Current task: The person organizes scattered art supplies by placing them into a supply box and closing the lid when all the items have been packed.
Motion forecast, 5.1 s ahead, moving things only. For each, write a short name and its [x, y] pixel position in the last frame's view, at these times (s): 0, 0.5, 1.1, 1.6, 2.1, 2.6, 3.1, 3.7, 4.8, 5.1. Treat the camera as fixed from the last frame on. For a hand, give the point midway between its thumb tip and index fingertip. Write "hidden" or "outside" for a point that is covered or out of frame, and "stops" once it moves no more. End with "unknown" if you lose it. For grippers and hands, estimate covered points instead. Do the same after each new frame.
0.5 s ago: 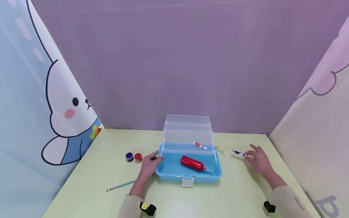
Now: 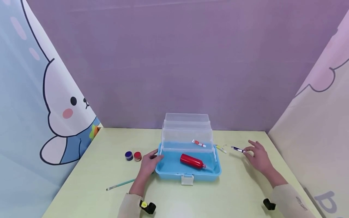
dark blue paint tube: [238, 150] [237, 148] [233, 146] [230, 144] [226, 142] [221, 140] [215, 141] [211, 140] [203, 136] [202, 136]
right hand: [244, 153] [243, 152] [239, 150] [236, 148] [232, 146] [227, 144] [222, 143] [216, 143] [209, 138] [208, 138]

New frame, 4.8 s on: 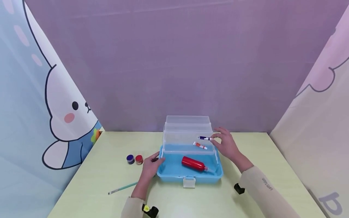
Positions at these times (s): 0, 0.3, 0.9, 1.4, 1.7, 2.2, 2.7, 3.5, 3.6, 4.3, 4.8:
right hand: [210, 140] [209, 140] [212, 136] [217, 139] [218, 140] [222, 145] [226, 148] [227, 153] stops

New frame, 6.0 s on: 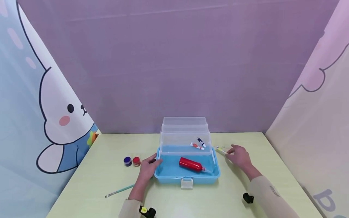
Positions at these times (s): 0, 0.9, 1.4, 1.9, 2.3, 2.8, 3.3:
yellow paint tube: [222, 151] [227, 150] [226, 150] [221, 148] [217, 147] [213, 145] [207, 143]
right hand: [226, 155] [232, 156] [231, 155] [227, 154] [223, 151] [219, 149] [213, 147]

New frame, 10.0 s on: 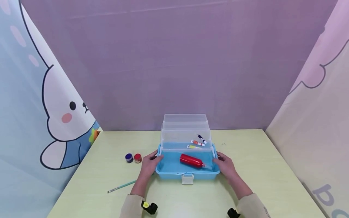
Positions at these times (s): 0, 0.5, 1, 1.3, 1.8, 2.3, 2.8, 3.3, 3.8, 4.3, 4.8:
left hand: [159, 153] [159, 153] [154, 155] [144, 160] [126, 156] [123, 155] [123, 156] [126, 155] stops

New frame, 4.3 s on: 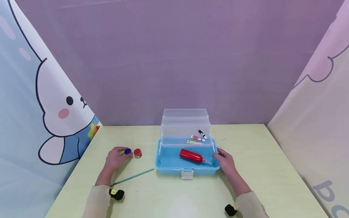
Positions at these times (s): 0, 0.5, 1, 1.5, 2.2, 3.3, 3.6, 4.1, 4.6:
small purple paint jar: [128, 152] [127, 150] [125, 144] [129, 133] [146, 125] [158, 115] [164, 114] [167, 115] [168, 121]
left hand: [128, 152] [127, 151] [125, 143] [129, 133] [147, 125] [160, 116] [166, 115] [168, 115] [168, 112]

